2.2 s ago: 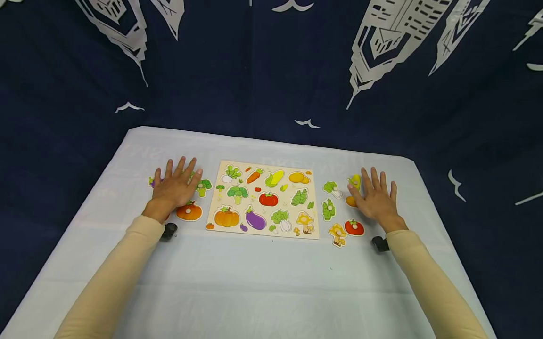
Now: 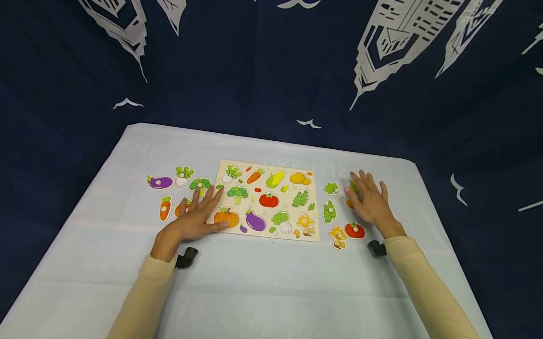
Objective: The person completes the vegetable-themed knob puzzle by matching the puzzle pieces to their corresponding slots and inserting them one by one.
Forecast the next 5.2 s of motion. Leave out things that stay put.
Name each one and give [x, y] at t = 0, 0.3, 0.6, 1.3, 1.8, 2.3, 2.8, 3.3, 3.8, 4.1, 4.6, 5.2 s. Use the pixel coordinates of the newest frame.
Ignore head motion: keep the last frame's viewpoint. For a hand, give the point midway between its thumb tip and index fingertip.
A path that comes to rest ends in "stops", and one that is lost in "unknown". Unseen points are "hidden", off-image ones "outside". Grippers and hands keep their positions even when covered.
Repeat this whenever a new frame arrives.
green and white cabbage puzzle piece: [333, 190] [333, 190] [333, 190] [333, 190] [333, 190] [333, 191] [333, 190] [332, 191] [330, 191] [328, 191] [325, 193] [320, 197]
right hand: [354, 181] [349, 182] [344, 184] [339, 190] [341, 191] [341, 192] [341, 191] [340, 192] [339, 193] [336, 193] [332, 196] [328, 199]

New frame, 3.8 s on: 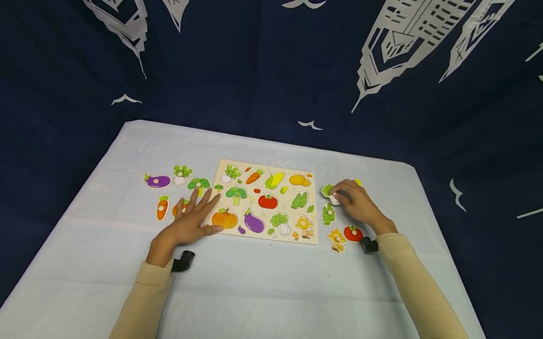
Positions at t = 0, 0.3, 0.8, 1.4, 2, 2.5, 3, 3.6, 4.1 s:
green and white cabbage puzzle piece: [330, 193] [328, 194] [325, 196] [320, 200] [311, 204] [304, 209] [297, 214] [286, 218] [280, 222]
right hand: [339, 196] [336, 196] [332, 199] [327, 202] [319, 206] [311, 211] [304, 216] [292, 220] [287, 224]

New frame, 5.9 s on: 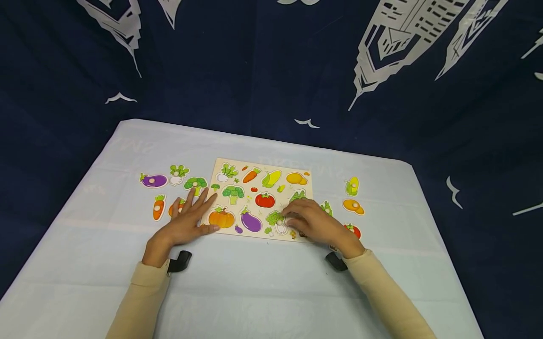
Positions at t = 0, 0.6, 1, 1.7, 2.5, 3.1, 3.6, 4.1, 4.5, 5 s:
green pea pod puzzle piece: [327, 210] [327, 210] [327, 210] [327, 210] [326, 213] [325, 213] [324, 211] [320, 210] [314, 206] [305, 204]
right hand: [291, 220] [313, 210] [324, 207] [333, 213] [332, 215] [331, 214] [332, 214] [328, 211] [321, 207] [311, 205]

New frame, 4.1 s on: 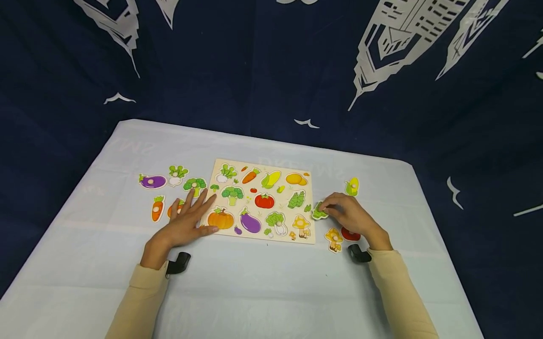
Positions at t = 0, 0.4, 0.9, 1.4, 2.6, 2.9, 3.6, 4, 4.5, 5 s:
green pea pod puzzle piece: [320, 211] [313, 207] [305, 205] [297, 201] stops
right hand: [328, 212] [321, 208] [311, 206] [304, 202] [301, 200] [302, 198] [316, 197] [331, 193] [344, 195] [358, 202]

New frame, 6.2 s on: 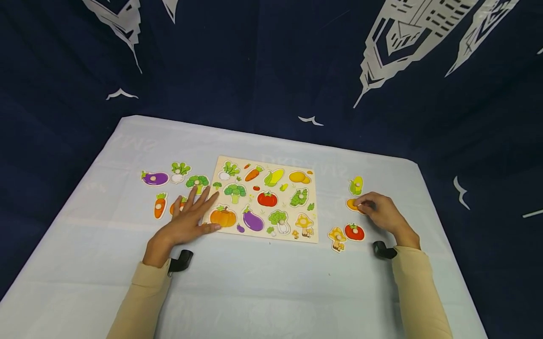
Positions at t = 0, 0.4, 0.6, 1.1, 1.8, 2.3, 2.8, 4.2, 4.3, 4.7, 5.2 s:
orange-brown potato puzzle piece: [357, 205] [355, 204] [354, 202] [349, 198] [345, 194] [335, 188] [325, 184] [299, 178] stops
right hand: [364, 207] [363, 205] [362, 203] [356, 198] [352, 194] [341, 187] [331, 183] [306, 177] stops

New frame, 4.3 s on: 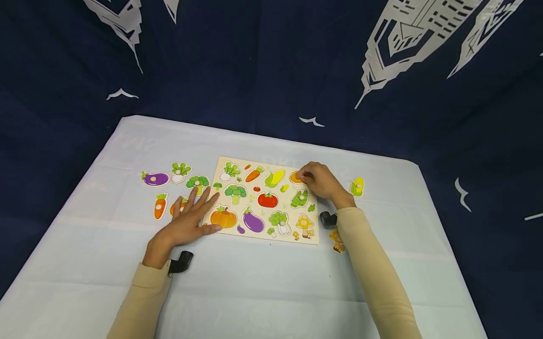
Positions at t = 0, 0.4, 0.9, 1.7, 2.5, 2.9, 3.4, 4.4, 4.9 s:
right hand: [306, 177] [304, 178] [305, 177] [303, 177] [315, 176] [324, 179] [337, 183] [364, 187] [364, 187]

